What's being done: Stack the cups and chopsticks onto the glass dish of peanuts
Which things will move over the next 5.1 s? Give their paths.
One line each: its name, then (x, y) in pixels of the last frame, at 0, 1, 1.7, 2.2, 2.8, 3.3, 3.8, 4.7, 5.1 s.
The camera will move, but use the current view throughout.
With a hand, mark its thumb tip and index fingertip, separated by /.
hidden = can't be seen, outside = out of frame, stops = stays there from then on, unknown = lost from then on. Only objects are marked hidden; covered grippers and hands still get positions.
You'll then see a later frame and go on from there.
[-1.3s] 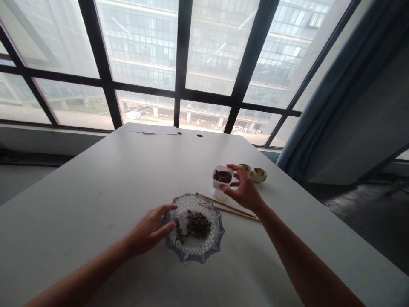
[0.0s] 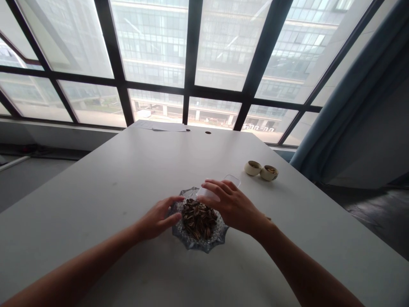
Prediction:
clear plastic cup: (208, 195) (226, 186) stops
olive ceramic cup: (253, 169) (253, 169) (252, 169) (257, 178) (241, 187) (208, 206) (203, 208) (255, 180) (243, 178)
right hand: (217, 200)/(199, 199) (253, 172)/(258, 167) (246, 172)/(253, 173) (250, 178)/(260, 175) unknown

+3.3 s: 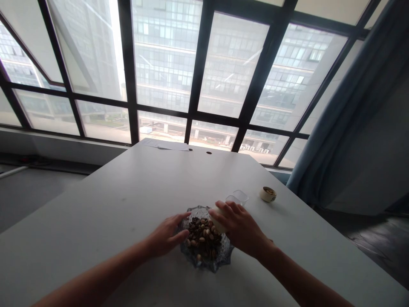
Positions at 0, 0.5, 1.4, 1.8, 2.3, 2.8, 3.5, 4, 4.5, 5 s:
olive ceramic cup: (220, 221) (223, 218) (256, 200) (246, 199) stops
olive ceramic cup: (268, 194) (268, 194) (268, 194) (268, 194) (269, 194) (257, 199) (221, 215) (220, 215) (217, 210) (218, 208)
right hand: (227, 223)/(210, 212) (223, 224)/(216, 211) (248, 200)/(257, 196) (247, 195)/(252, 188) (263, 191)/(275, 192) unknown

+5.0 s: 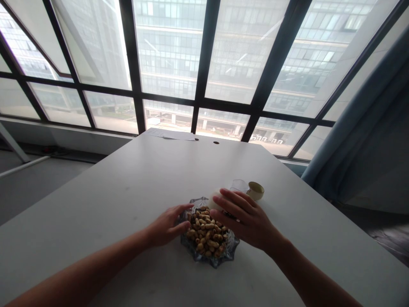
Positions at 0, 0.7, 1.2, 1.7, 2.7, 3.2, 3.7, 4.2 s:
glass dish of peanuts: (209, 234) (209, 234) (209, 234) (209, 234) (153, 235) (149, 244) stops
olive ceramic cup: (219, 203) (258, 176) (268, 181) (262, 183) (211, 220) (208, 210) (160, 178) hidden
left hand: (190, 224)/(193, 206) (190, 224)/(193, 206) (189, 223)/(193, 207) (188, 223)/(193, 206) (157, 199)/(163, 190) (214, 225)/(212, 198) (168, 181)/(168, 171) (180, 165)/(177, 158)
right hand: (221, 215)/(211, 210) (251, 179)/(263, 170) (261, 179)/(273, 175) (258, 181)/(268, 175) (207, 225)/(213, 206) (202, 222)/(207, 198) (205, 222)/(203, 206) (203, 218)/(206, 205)

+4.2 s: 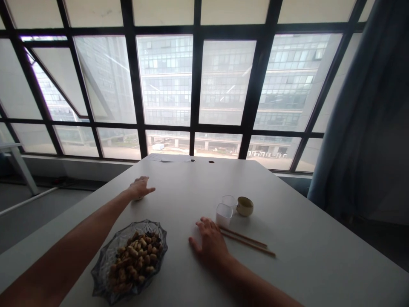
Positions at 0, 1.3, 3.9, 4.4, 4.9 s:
glass dish of peanuts: (132, 260) (132, 260) (132, 260) (132, 260) (121, 245)
clear plastic cup: (224, 215) (153, 189) stops
olive ceramic cup: (244, 206) (244, 206) (175, 192) stops
left hand: (170, 184)/(168, 178) (154, 193)/(152, 187) (189, 222)/(175, 229) (159, 294)/(167, 269) (135, 262)/(145, 246)

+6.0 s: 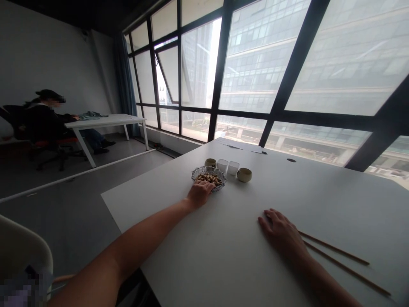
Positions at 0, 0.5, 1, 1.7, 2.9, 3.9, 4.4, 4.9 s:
pair of wooden chopsticks: (332, 258) (332, 258) (332, 258) (318, 243) (264, 213) (275, 198) (209, 164) (208, 167)
left hand: (209, 192)/(214, 188) (209, 185)/(214, 182) (210, 187)/(215, 181) (193, 178)/(188, 169) (196, 169)/(197, 168) stops
right hand: (261, 218)/(265, 212) (262, 218)/(264, 212) (263, 217)/(266, 210) (329, 253)/(329, 252) (278, 226)/(276, 230) (263, 202)/(279, 222) (217, 173)/(214, 169) (216, 172)/(213, 171)

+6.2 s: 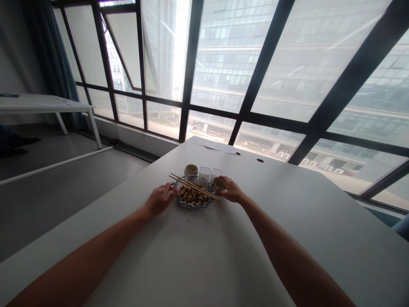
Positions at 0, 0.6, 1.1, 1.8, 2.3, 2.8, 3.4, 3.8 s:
clear plastic cup: (217, 174) (215, 171) (208, 159) (205, 166) stops
right hand: (217, 191)/(217, 177) (218, 174)/(216, 170) (212, 163)/(209, 163) (203, 173)/(205, 157) (202, 173)/(202, 159) (202, 173)/(203, 159) (202, 173)/(205, 158) (212, 185)/(214, 167)

